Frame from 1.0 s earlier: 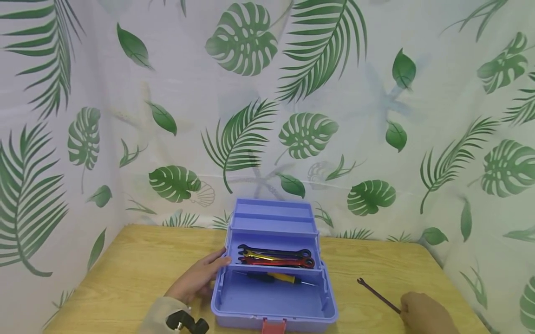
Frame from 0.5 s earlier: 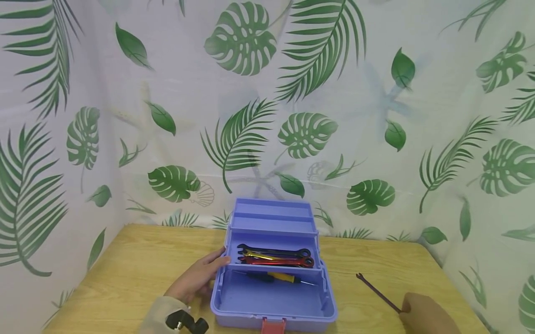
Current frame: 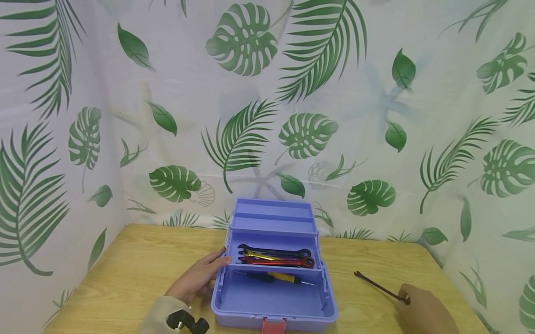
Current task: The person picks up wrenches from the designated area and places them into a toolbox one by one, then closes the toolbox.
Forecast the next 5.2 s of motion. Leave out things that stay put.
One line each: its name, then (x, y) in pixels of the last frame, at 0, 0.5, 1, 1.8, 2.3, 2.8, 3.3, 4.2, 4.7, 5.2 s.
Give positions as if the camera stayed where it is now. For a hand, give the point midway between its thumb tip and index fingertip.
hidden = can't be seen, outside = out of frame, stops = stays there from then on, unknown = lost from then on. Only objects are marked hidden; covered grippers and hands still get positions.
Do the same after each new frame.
purple wrench: (382, 288) (380, 287) (378, 287) (373, 278) (358, 262) (335, 258) (292, 249) (272, 254) (278, 257) (278, 257)
right hand: (394, 295) (389, 295) (389, 295) (384, 284) (371, 267) (348, 258) (313, 245) (302, 243) (329, 239) (327, 244)

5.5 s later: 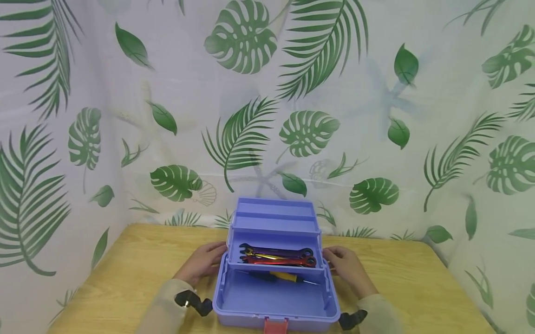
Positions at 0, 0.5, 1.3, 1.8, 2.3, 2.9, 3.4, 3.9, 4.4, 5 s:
purple toolbox with white lid: (276, 274) (276, 273) (278, 269) (277, 264) (278, 264) (281, 258) (284, 254) stops
left hand: (239, 237) (243, 234) (243, 222) (237, 213) (241, 219) (250, 232) (253, 237) (255, 238) (271, 252) (268, 249)
right hand: (326, 243) (324, 244) (331, 240) (336, 232) (342, 232) (334, 240) (334, 246) (336, 246) unknown

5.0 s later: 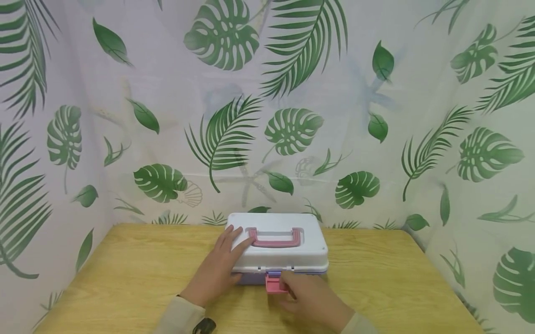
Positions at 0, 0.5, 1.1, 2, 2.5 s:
right hand: (288, 286) (287, 258) (283, 267) (282, 263) (283, 259)

